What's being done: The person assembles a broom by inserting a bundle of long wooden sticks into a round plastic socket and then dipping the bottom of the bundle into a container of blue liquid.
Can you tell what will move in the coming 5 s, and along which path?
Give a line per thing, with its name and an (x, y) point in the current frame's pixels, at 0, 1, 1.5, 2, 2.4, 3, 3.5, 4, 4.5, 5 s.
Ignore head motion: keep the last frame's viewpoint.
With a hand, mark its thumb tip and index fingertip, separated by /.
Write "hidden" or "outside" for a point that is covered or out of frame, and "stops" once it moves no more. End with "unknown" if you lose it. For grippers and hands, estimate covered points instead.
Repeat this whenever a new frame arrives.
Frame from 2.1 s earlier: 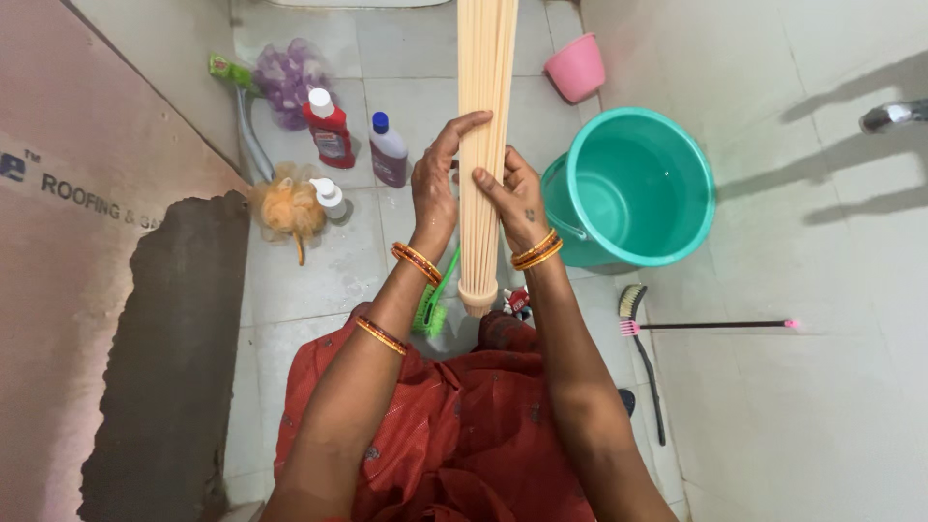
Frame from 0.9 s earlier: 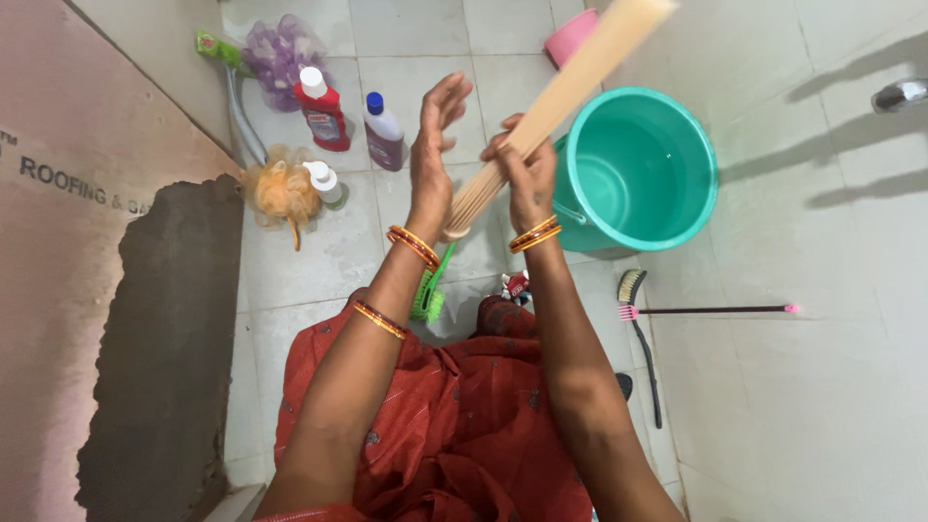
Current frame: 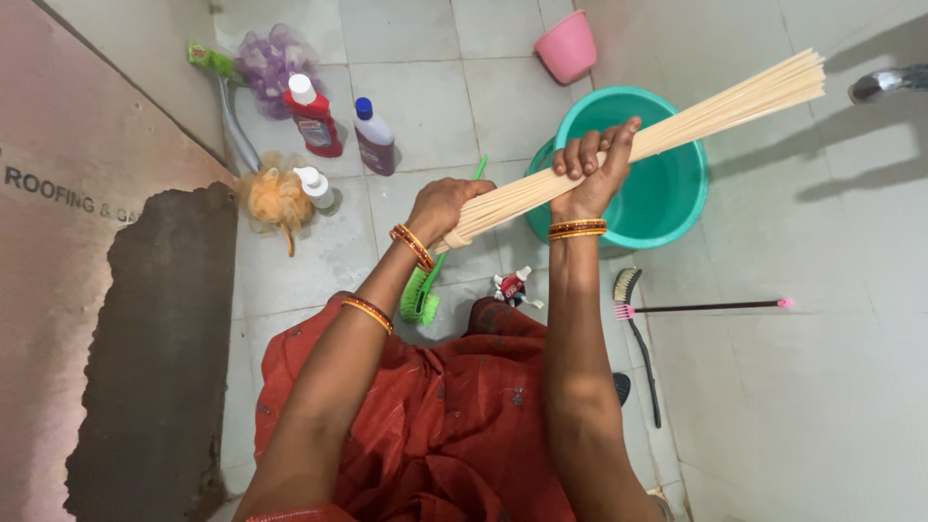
beige stick broom with plastic ring: (631, 148) (354, 92) (237, 105) (331, 99) (349, 110) (352, 110) (347, 114) (334, 112) (413, 119) (474, 105)
left hand: (475, 193)/(494, 194) (376, 101)/(377, 73) (346, 104)/(335, 83) (376, 98)/(387, 83) (374, 124)/(422, 116) (342, 104)/(365, 91) (371, 97)/(381, 72) (348, 90)/(371, 82) (427, 120)/(444, 96) (418, 120)/(430, 92)
right hand: (645, 125)/(608, 149) (431, 212)/(446, 157) (427, 197)/(437, 139) (418, 227)/(427, 152) (435, 246)/(425, 161) (417, 227)/(423, 159) (442, 251)/(428, 157) (396, 232)/(408, 193) (403, 217)/(408, 200) (438, 155)/(460, 140)

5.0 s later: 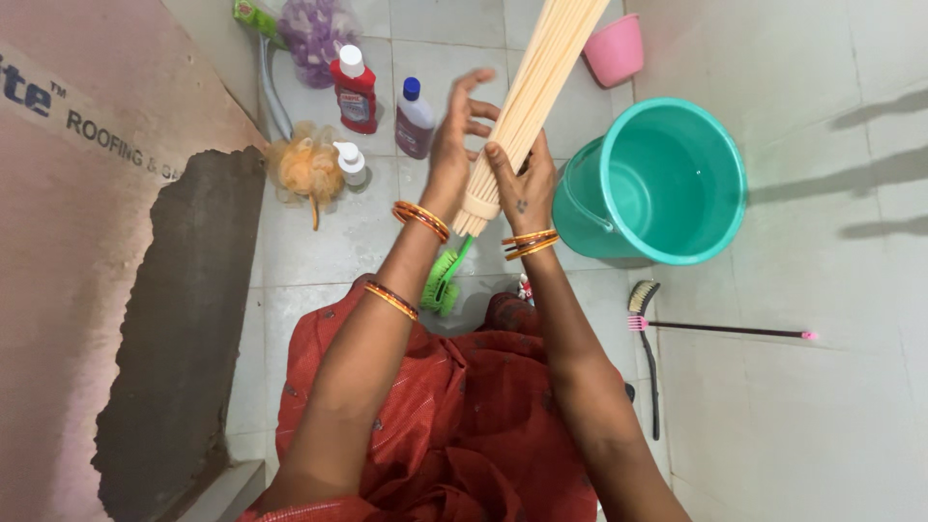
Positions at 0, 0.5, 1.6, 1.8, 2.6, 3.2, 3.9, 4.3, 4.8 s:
beige stick broom with plastic ring: (534, 94) (490, 95) (494, 96) (505, 96) (511, 96) (496, 97) (519, 94) (490, 95) (500, 92)
left hand: (474, 104)/(488, 75) (469, 110)/(470, 67) (476, 106)/(482, 71) (493, 116)/(489, 69) (491, 118)/(492, 69) (472, 105)/(486, 76) (495, 132)/(495, 74) (461, 105)/(475, 76) (481, 116)/(481, 63)
right hand: (489, 142)/(512, 129) (500, 136)/(537, 109) (558, 110)/(545, 116) (507, 134)/(517, 120) (506, 131)/(515, 124) (536, 126)/(534, 130) (500, 146)/(511, 147) (514, 132)/(524, 126) (488, 138)/(496, 137)

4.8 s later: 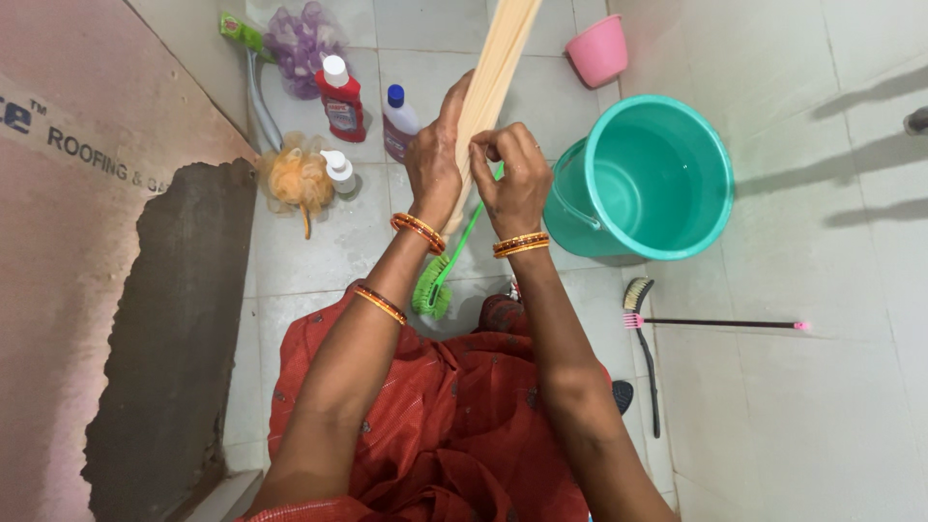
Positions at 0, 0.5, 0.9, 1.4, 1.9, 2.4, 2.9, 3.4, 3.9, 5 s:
beige stick broom with plastic ring: (483, 99) (483, 99) (507, 99) (499, 102) (497, 102) (481, 112) (481, 116) (479, 116) (484, 119) (468, 125)
left hand: (466, 123)/(464, 71) (458, 110)/(460, 60) (495, 131)/(509, 73) (497, 130)/(487, 100) (499, 129)/(491, 104) (489, 135)/(476, 111) (496, 139)/(475, 117) (503, 140)/(473, 115) (501, 141)/(476, 121) (450, 125)/(462, 117)
right hand: (473, 145)/(481, 143) (497, 136)/(516, 121) (493, 137)/(544, 96) (497, 140)/(537, 100) (487, 146)/(498, 127) (483, 150)/(491, 138) (503, 148)/(508, 146) (487, 153)/(492, 139) (503, 151)/(508, 149) (553, 190)/(584, 164)

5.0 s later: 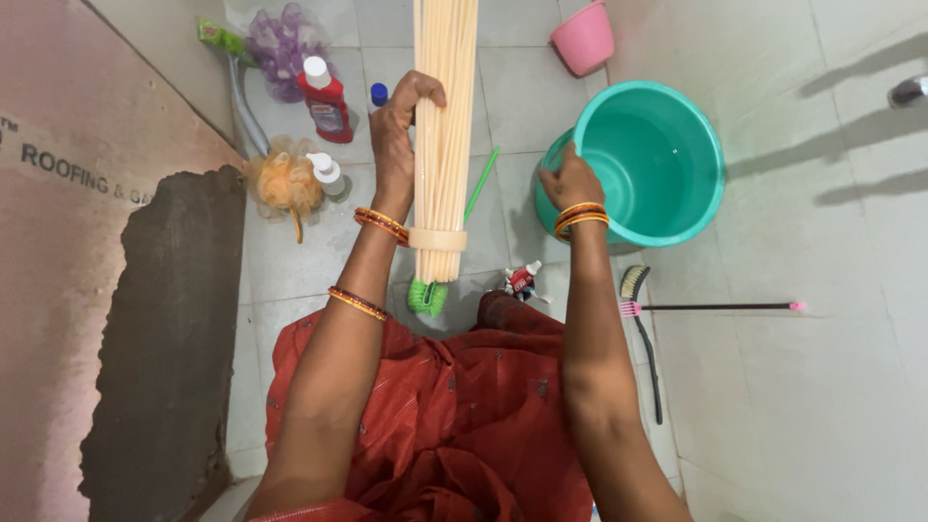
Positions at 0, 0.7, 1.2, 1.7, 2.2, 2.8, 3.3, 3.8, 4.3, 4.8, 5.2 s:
beige stick broom with plastic ring: (444, 116) (456, 121) (500, 107) (470, 102) (496, 97) (502, 99) (492, 99) (491, 100) (491, 101) (515, 103) (532, 97)
left hand: (425, 118)/(437, 109) (455, 104)/(451, 107) (463, 124)/(501, 91) (470, 108)/(449, 43) (452, 113)/(458, 46) (466, 113)/(500, 96) (450, 97)/(487, 92) (438, 105)/(486, 92) (439, 107)/(489, 98) (447, 114)/(497, 124) (481, 138)/(512, 87)
right hand: (541, 174)/(572, 146) (513, 165)/(527, 170) (489, 149)/(488, 127) (488, 138)/(483, 113) (501, 132)/(499, 115) (495, 134)/(507, 122) (510, 132)/(510, 116) (514, 134)/(514, 102) (519, 118)/(519, 116) (507, 130)/(508, 107) (512, 127)/(526, 111)

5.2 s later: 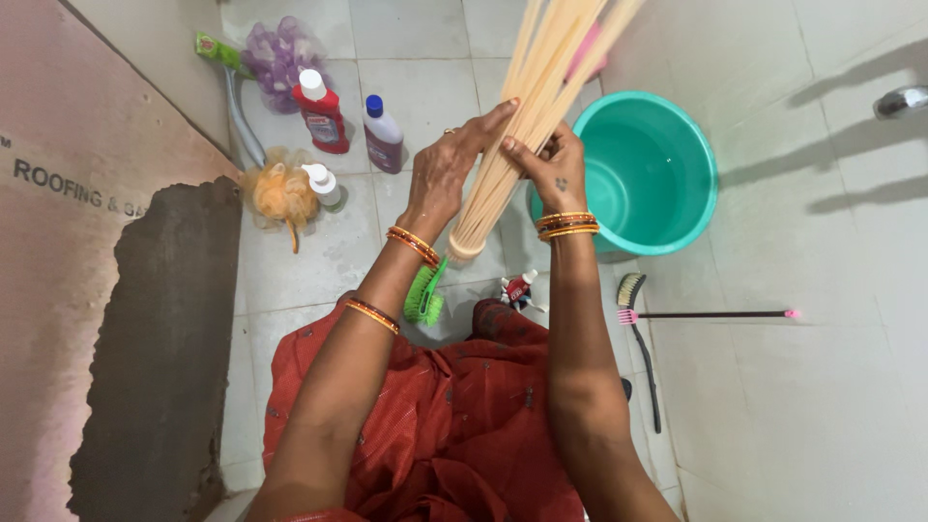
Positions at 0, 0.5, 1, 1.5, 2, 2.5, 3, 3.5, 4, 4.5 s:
beige stick broom with plastic ring: (528, 110) (540, 111) (469, 113) (468, 110) (459, 112) (471, 102) (511, 100) (482, 97) (476, 98) (487, 97)
left hand: (478, 150)/(509, 101) (488, 156)/(526, 111) (455, 119)/(449, 78) (421, 107)/(414, 67) (431, 114)/(425, 80) (417, 107)/(416, 71) (451, 128)/(481, 125) (452, 127)/(470, 121) (477, 139)/(480, 134) (461, 130)/(467, 106)
right hand: (508, 140)/(522, 125) (523, 130)/(534, 120) (472, 145)/(507, 86) (469, 153)/(472, 127) (452, 167)/(453, 131) (464, 156)/(464, 133) (510, 115)/(512, 98) (475, 139)/(494, 124) (476, 151)/(480, 120) (473, 153)/(483, 119)

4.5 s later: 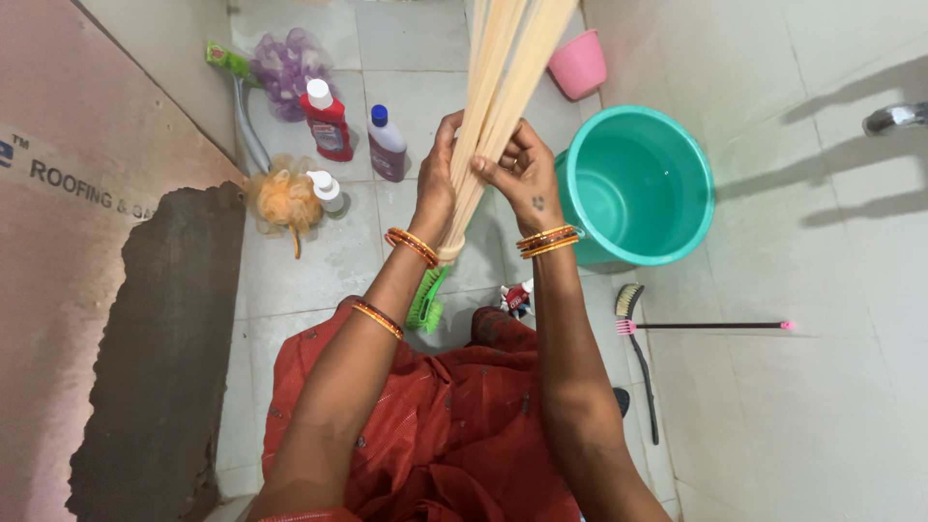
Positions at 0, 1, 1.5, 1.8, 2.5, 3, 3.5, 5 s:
beige stick broom with plastic ring: (490, 107) (482, 101) (523, 99) (518, 99) (508, 100) (505, 97) stops
left hand: (464, 140)/(471, 116) (435, 123)/(444, 95) (462, 129)/(481, 107) (463, 126)/(479, 108) (440, 134)/(470, 127) (454, 129)/(472, 128) (457, 134)/(481, 128) (453, 127)/(478, 119)
right hand: (476, 162)/(486, 129) (492, 143)/(494, 137) (499, 143)/(508, 127) (499, 146)/(505, 128) (494, 157)/(496, 135) (492, 158)/(500, 139) (502, 155)/(500, 132) (496, 150)/(506, 129)

